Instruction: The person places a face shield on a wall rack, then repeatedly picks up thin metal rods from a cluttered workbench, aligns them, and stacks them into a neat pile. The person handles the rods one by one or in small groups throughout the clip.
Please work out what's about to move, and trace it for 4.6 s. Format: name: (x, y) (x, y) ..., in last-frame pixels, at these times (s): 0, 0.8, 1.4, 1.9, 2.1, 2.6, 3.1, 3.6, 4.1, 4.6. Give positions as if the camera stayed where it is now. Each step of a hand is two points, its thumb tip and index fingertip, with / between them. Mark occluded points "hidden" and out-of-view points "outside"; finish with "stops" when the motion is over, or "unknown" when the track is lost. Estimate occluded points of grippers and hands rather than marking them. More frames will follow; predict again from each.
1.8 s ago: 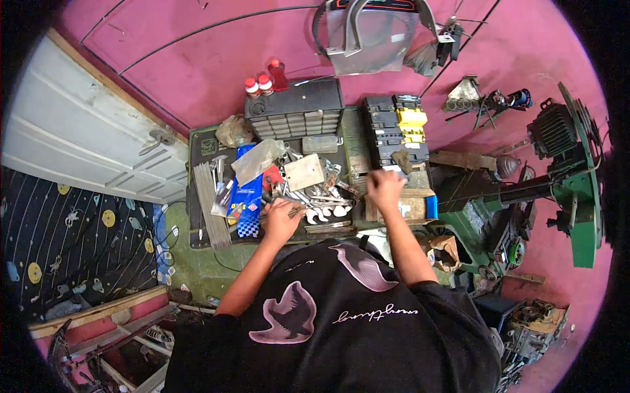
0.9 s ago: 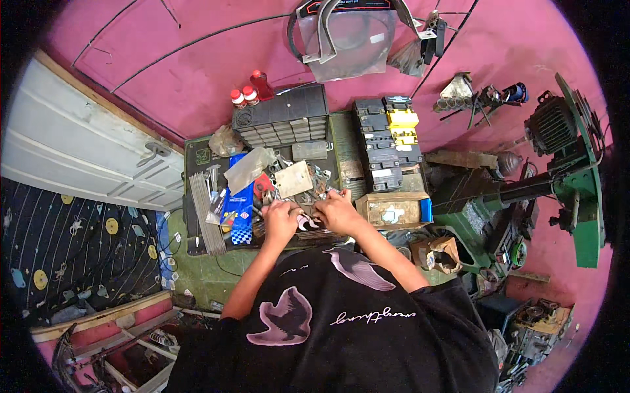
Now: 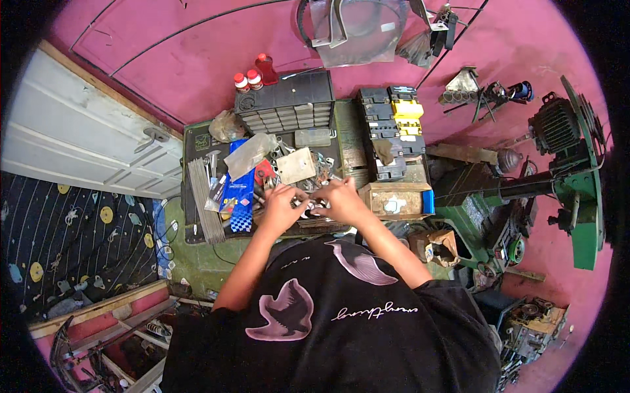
brown sandpaper scrap: (383, 150) (383, 150) (383, 150) (383, 150) (383, 150) (383, 150) (383, 150) (368, 155) (317, 199) (375, 177)
thin metal rod: (309, 200) (327, 217) (323, 220) hidden hidden hidden hidden hidden hidden hidden
thin metal rod: hidden hidden hidden hidden hidden (272, 209) (282, 209) (321, 195) (306, 200) (256, 193)
left hand: (306, 202)/(302, 198) (311, 226)/(311, 223) (310, 227)/(307, 224) (283, 218)/(279, 211) (269, 219)/(268, 216) (267, 220)/(265, 219) (271, 215)/(268, 211) (304, 198)/(298, 195) (301, 201)/(298, 199) (233, 195)/(231, 194)
right hand: (319, 209)/(318, 195) (344, 219)/(345, 217) (337, 224)/(340, 220) (319, 217)/(319, 213) (296, 216)/(287, 209) (286, 212)/(285, 209) (313, 199)/(312, 190) (369, 160)/(368, 156) (317, 206)/(315, 201) (373, 180)/(372, 175)

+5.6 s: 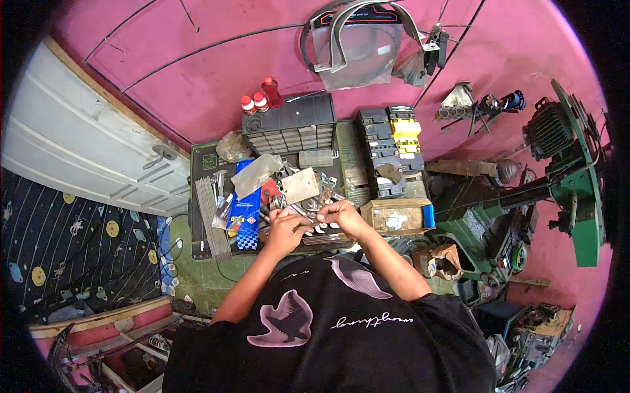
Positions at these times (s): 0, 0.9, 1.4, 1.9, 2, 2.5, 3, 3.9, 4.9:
brown sandpaper scrap: (390, 173) (390, 173) (390, 173) (390, 173) (390, 173) (390, 173) (390, 173) (390, 173) (320, 219)
thin metal rod: (315, 223) (318, 231) (333, 233) (335, 237) (334, 238) (329, 238) hidden hidden hidden
thin metal rod: hidden hidden hidden hidden hidden hidden hidden (292, 233) (313, 227)
left hand: (311, 229)/(308, 227) (314, 234)/(311, 232) (318, 240)/(314, 238) (316, 243)/(310, 243) (316, 243)/(311, 243) (320, 243)/(317, 243) (302, 242)/(301, 237) (282, 241)/(281, 239) (314, 231)/(310, 229)
right hand: (318, 218)/(316, 219) (329, 219)/(319, 227) (348, 227)/(349, 226) (353, 235)/(357, 231) (352, 237)/(356, 234) (340, 240)/(343, 237) (326, 236)/(326, 232) (318, 228)/(315, 224) (323, 227)/(320, 224)

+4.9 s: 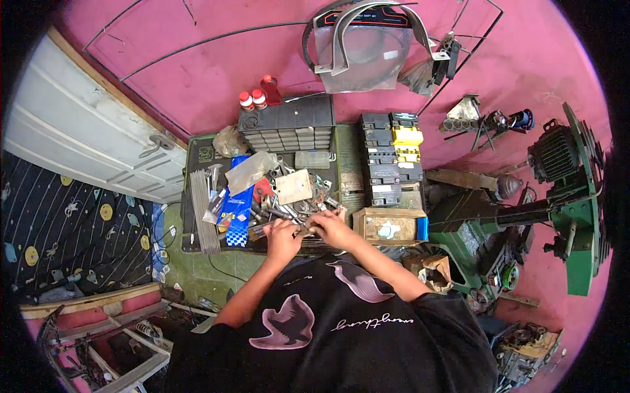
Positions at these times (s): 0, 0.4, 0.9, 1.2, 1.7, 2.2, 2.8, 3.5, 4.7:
brown sandpaper scrap: (310, 223) (310, 238) (352, 211) (385, 176) (319, 221) (383, 179) (389, 181) stops
thin metal rod: (303, 230) (302, 241) (289, 228) (294, 213) (286, 216) (304, 218) (302, 227) (304, 231) (325, 242)
left hand: (303, 234)/(300, 231) (297, 242)/(296, 238) (283, 232)/(279, 229) (279, 221)/(276, 218) (263, 207)/(262, 210) (289, 224)/(287, 220) (295, 234)/(296, 229) (301, 234)/(301, 231) (311, 244)/(308, 242)
right hand: (313, 230)/(310, 227) (311, 244)/(312, 242) (351, 220)/(350, 217) (390, 181)/(391, 176) (319, 220)/(319, 217) (360, 193)/(366, 181) (308, 217)/(303, 223) (310, 229)/(310, 229) (334, 242)/(343, 239)

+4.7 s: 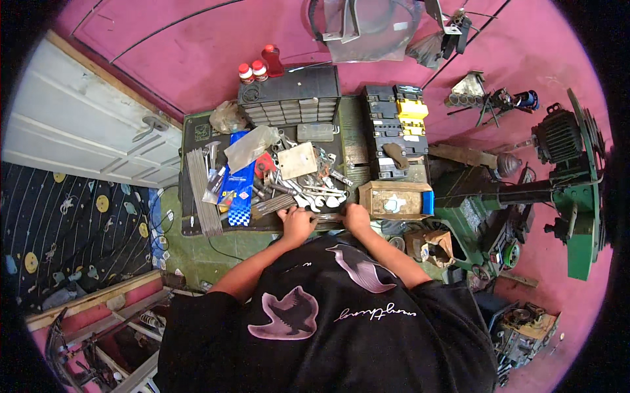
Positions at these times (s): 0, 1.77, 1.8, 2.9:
brown sandpaper scrap: (396, 154) (391, 152) (392, 151) (326, 210)
left hand: (315, 220)/(312, 218) (290, 210)/(287, 206) (293, 208)/(290, 205) (286, 207)/(284, 207)
right hand: (339, 217)/(347, 214) (390, 166)/(399, 150) (391, 167)/(398, 152) (323, 214)/(320, 210)

